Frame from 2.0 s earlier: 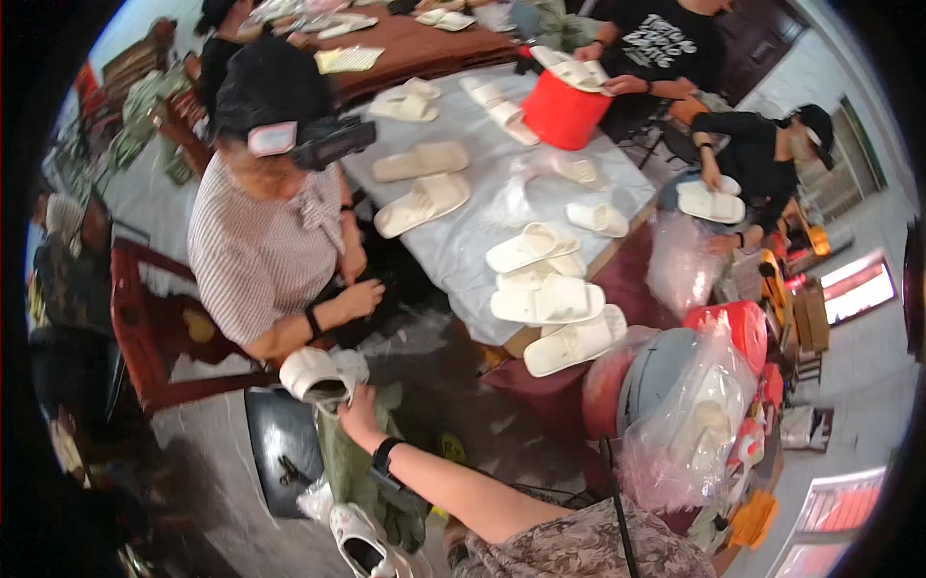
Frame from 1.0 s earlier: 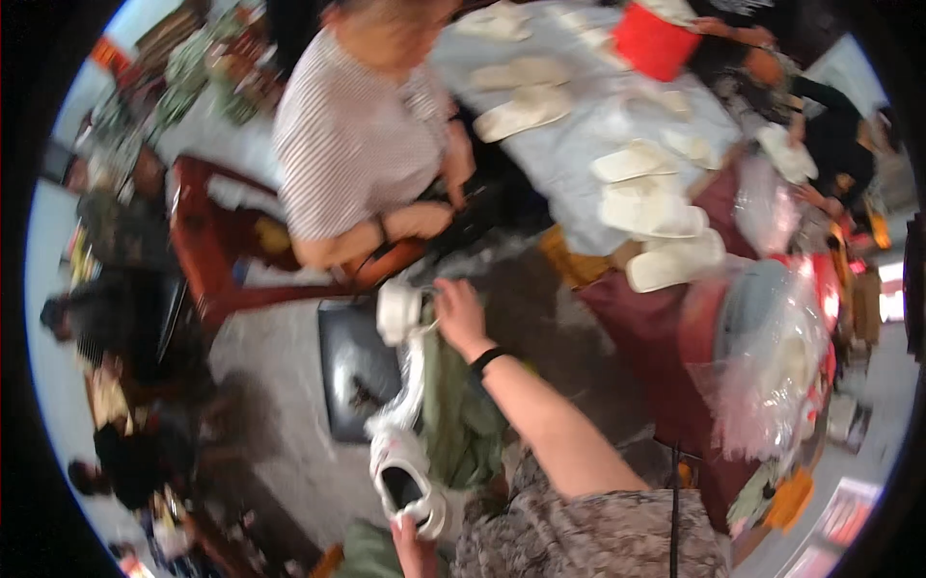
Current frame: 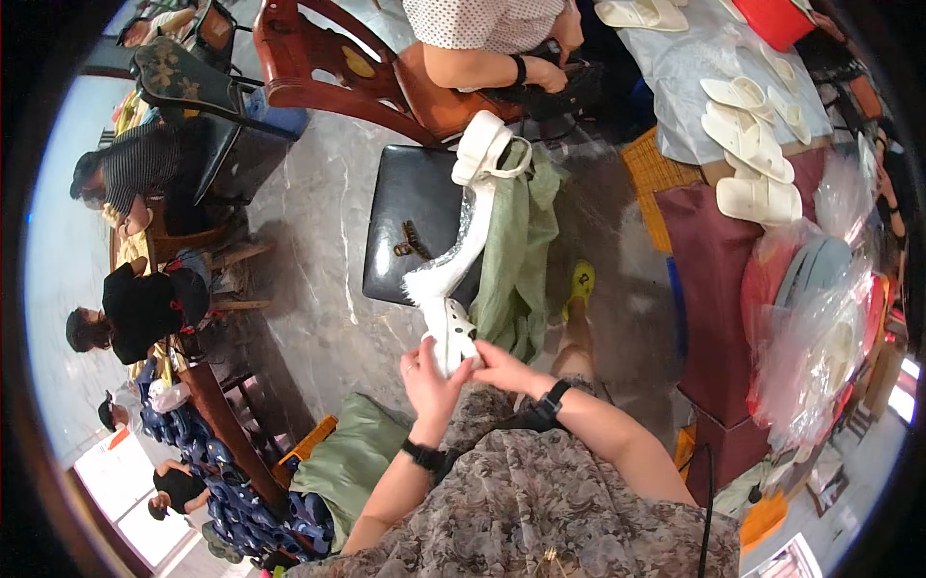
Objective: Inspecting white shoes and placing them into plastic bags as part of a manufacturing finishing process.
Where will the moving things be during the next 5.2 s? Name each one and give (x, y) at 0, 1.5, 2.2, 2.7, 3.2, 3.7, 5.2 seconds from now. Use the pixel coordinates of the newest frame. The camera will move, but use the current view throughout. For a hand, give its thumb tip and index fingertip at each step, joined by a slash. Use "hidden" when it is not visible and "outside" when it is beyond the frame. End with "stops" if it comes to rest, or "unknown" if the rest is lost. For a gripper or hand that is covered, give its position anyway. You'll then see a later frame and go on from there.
white clog with charms: (450, 332) (509, 358) stops
bagged pair of white slippers: (825, 354) (825, 354) (825, 354) (825, 354) (814, 340) (818, 331) (825, 361)
left hand: (464, 364)/(424, 339) (743, 384)/(763, 368) unknown
right hand: (464, 375)/(458, 351) (794, 417)/(801, 408) (803, 400)/(806, 396) (818, 404)/(815, 400) (785, 408)/(803, 412) (804, 376)/(814, 380) (819, 395)/(823, 388)

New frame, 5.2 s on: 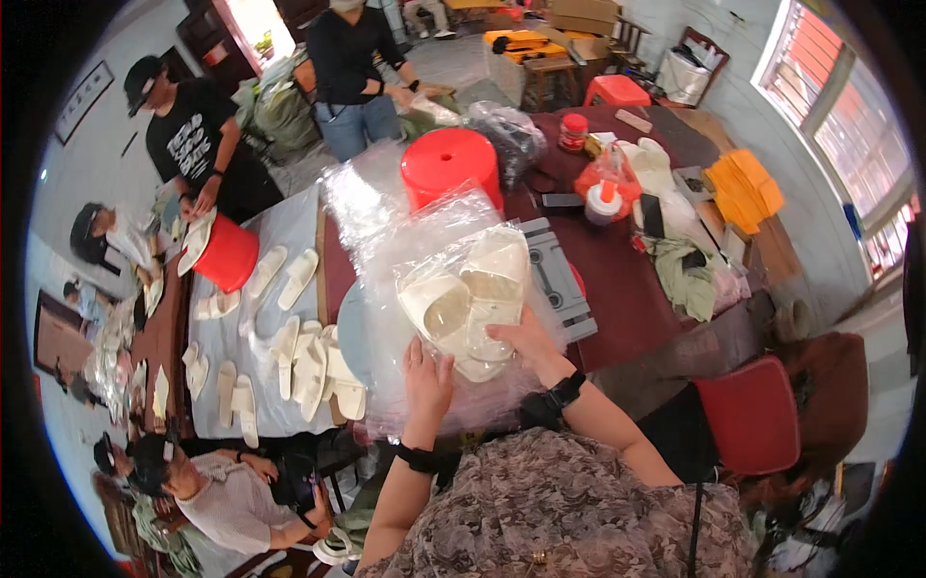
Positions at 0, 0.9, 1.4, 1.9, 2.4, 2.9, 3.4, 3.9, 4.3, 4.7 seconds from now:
bagged pair of white slippers: (467, 301) (615, 284) stops
pair of white slippers: (299, 363) (299, 363) (299, 363) (299, 363) (299, 363) (309, 359) (279, 396) (424, 315) (466, 311) (466, 309)
left hand: (457, 362)/(433, 342) (478, 360)/(453, 329) (480, 343)/(467, 322) (420, 359)/(415, 331) (323, 358)/(297, 368) (319, 352)/(314, 349) (285, 383)/(282, 377) (394, 321)/(404, 297) (485, 350)/(435, 322) (483, 350)/(443, 312)
right hand: (491, 327)/(497, 297) (636, 285)/(646, 276) (445, 380)/(425, 356) (483, 326)/(490, 282) (490, 337)/(501, 277) (496, 339)/(501, 279) (485, 338)/(493, 283) (476, 304)/(468, 282) (505, 284)/(499, 282) (521, 279)/(516, 274)

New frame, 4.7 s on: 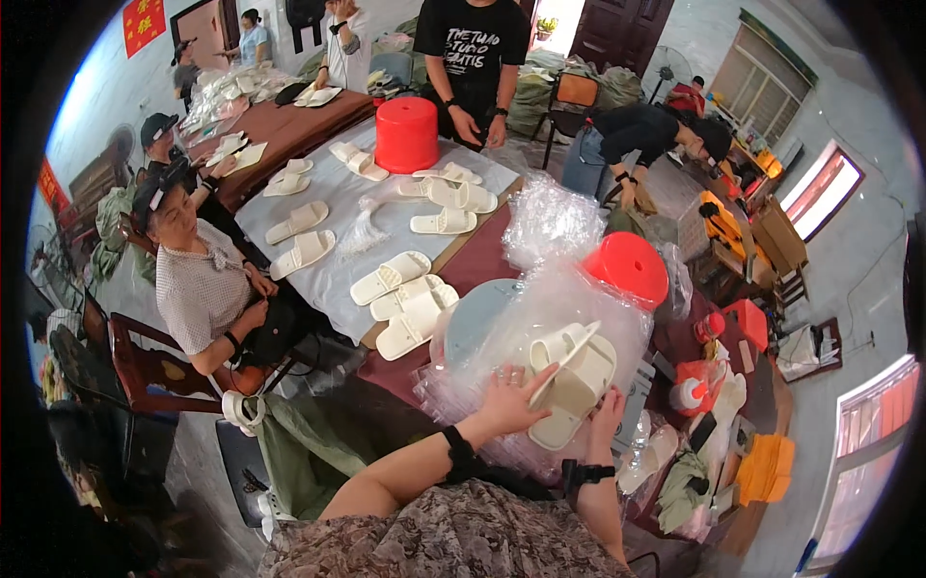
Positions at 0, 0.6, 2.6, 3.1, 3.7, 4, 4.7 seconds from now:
pair of white slippers: (570, 377) (579, 382) (573, 365) (571, 374) (564, 359) (569, 372) (570, 368)
left hand: (549, 414)/(553, 364) (558, 421)/(559, 371) (547, 396)/(543, 366) (555, 421)/(536, 381) (516, 379)/(516, 355) (526, 392)/(533, 373) (540, 401)/(541, 363)
right hand: (608, 391)/(605, 384) (637, 297)/(649, 286) (551, 397)/(570, 370) (612, 375)/(608, 380) (558, 383)/(587, 368) (550, 391)/(577, 379) (552, 392)/(573, 382)

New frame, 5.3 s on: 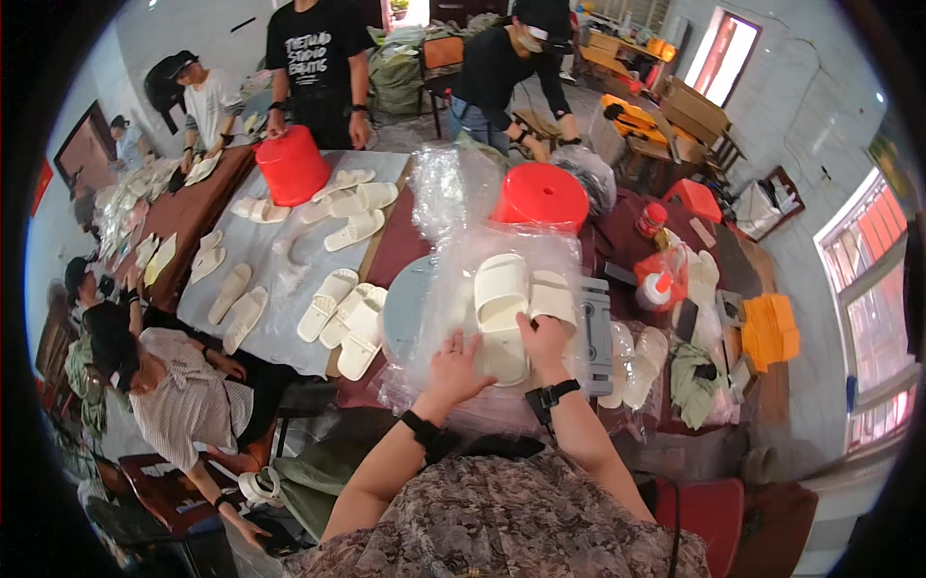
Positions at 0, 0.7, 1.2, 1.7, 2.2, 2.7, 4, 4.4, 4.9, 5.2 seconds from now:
pair of white slippers: (521, 311) (555, 324) (554, 417) (551, 425) (536, 426) (566, 398) (529, 360) (519, 342) (523, 341) (526, 337)
clear plastic bag: (495, 306) (495, 306) (495, 306) (508, 301) (510, 294) (514, 293) (520, 304) (524, 310) (518, 315) (514, 314)
left hand: (493, 378)/(475, 334) (505, 363)/(477, 325) (502, 370)/(511, 341) (508, 339)/(509, 328) (512, 337)/(509, 324) (504, 352)/(513, 336) (540, 381)/(564, 363) (541, 391)/(565, 374) (506, 348)/(466, 318) (518, 361)/(514, 347)
right hand: (517, 317)/(530, 326) (571, 323)/(573, 332) (575, 423)/(570, 410) (564, 437)/(562, 421) (550, 435)/(548, 418) (575, 400)/(581, 398) (539, 375)/(543, 369) (518, 364)/(523, 348) (527, 353)/(540, 354) (544, 330)/(550, 337)

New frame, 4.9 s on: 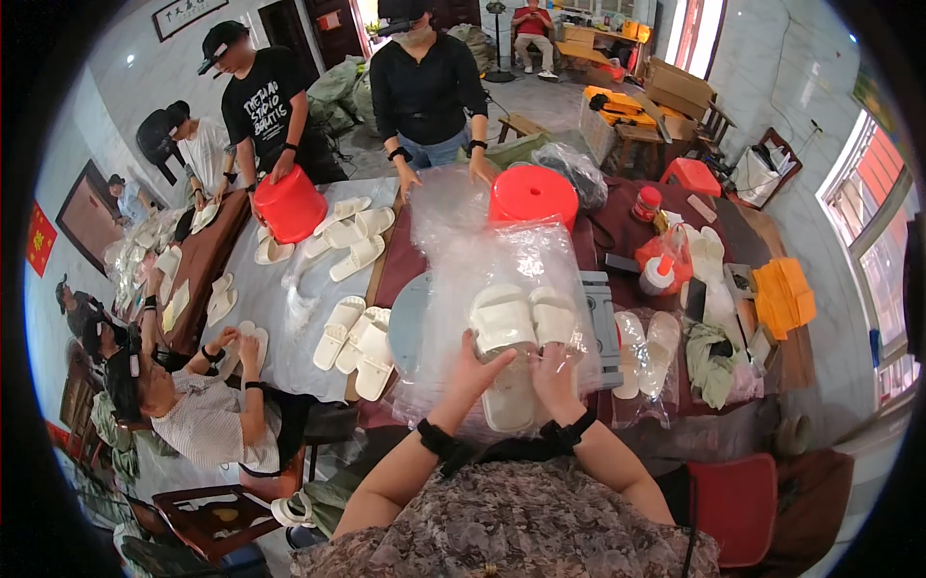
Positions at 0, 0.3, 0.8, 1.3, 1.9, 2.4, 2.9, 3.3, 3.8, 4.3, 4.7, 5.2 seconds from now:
pair of white slippers: (524, 342) (526, 338) (501, 341) (515, 331) (510, 317) (504, 319) (495, 322) (499, 322) (508, 323) (506, 308) (497, 316) (498, 311)
clear plastic bag: (521, 318) (515, 317) (509, 311) (517, 306) (512, 298) (508, 301) (504, 299) (507, 299) (528, 311) (522, 297) (502, 299) (499, 297)
left hand: (506, 351)/(466, 327) (518, 362)/(516, 349) (467, 340)/(507, 345) (494, 376)/(466, 350) (521, 397)/(537, 360) (509, 372)/(519, 352) (507, 372)/(519, 352) (550, 379)/(568, 356) (492, 397)/(485, 351) (476, 381)/(478, 347) (465, 399)/(454, 358) (456, 401)/(462, 364)
right hand: (530, 353)/(543, 352) (543, 328)/(551, 335) (516, 337)/(526, 343) (509, 349)/(526, 326) (528, 395)/(527, 364) (531, 394)/(525, 384) (538, 401)/(537, 396) (539, 401)/(530, 389) (522, 395)/(518, 378) (481, 386)/(507, 335) (488, 405)/(507, 340) (501, 388)/(514, 347)

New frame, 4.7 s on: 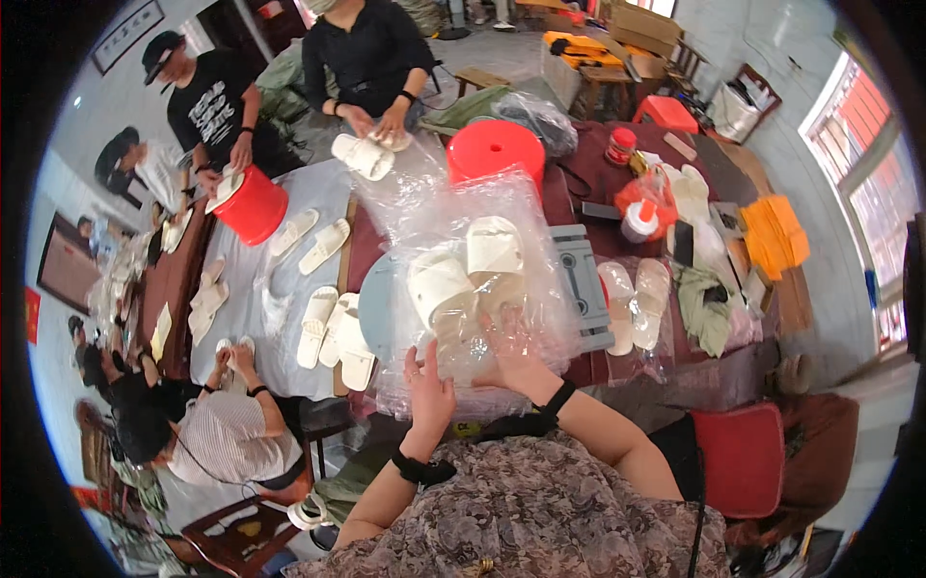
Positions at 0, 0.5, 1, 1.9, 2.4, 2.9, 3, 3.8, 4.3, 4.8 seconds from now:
pair of white slippers: (469, 289) (469, 284) (467, 287) (467, 284) (579, 294) (637, 297) stops
clear plastic bag: (472, 270) (469, 269) (467, 271) (476, 268) (584, 292) (638, 292) stops
left hand: (449, 380)/(431, 341) (440, 384)/(440, 346) (455, 362)/(428, 320) (462, 372)/(416, 322) (459, 374)/(416, 322) (455, 373)/(416, 324) (454, 372)/(417, 323) (473, 372)/(427, 324) (344, 345)/(337, 349) (324, 326)/(325, 321)
right hand: (474, 384)/(485, 312) (486, 363)/(493, 318) (496, 304)/(504, 288) (472, 299)/(482, 294) (609, 283)/(612, 287) (669, 275)/(672, 277) (671, 274)/(674, 276) (492, 330)/(494, 294) (486, 348)/(497, 302) (490, 348)/(498, 302)

